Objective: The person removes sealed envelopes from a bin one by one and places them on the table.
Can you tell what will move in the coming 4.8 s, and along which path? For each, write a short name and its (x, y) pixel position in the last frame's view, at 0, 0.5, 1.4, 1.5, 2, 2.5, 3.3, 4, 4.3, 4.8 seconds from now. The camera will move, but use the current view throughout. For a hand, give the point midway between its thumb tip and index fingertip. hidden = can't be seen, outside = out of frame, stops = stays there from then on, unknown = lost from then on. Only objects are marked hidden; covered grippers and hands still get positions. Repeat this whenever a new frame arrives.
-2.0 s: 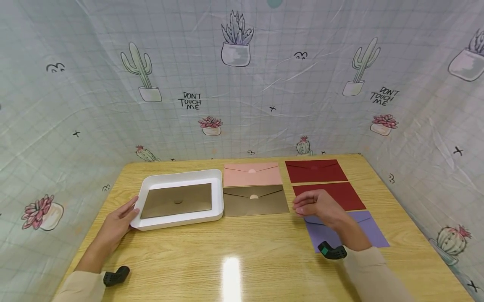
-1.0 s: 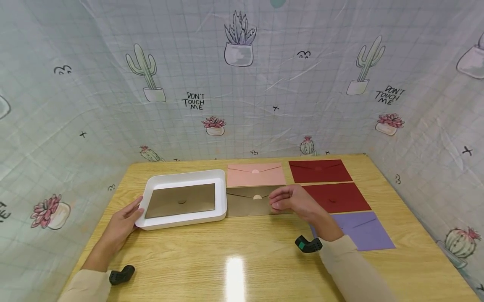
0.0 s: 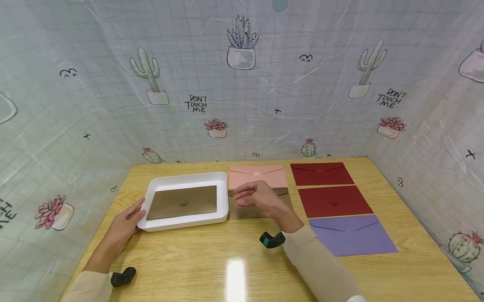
gold envelope: (183, 202) (183, 202) (183, 202) (183, 202) (183, 201) (181, 198) (185, 196) (195, 192) (205, 191) (225, 193)
right hand: (235, 197) (221, 193) (215, 179) (214, 179) (211, 187) (209, 193) (212, 188) (226, 186) (237, 185) (257, 188)

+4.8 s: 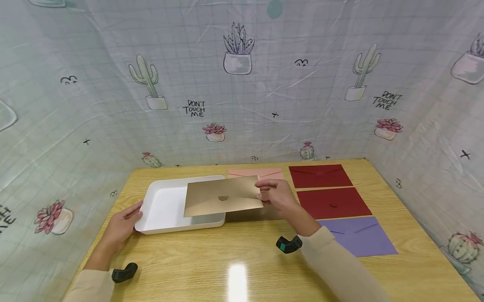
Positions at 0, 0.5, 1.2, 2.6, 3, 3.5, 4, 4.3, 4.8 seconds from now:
gold envelope: (223, 196) (238, 202) (251, 209) (264, 223) (265, 226) (265, 230) (265, 234) (265, 237) (264, 240)
right hand: (255, 190) (271, 196) (284, 204) (297, 218) (298, 221) (298, 225) (298, 229) (297, 232) (297, 235)

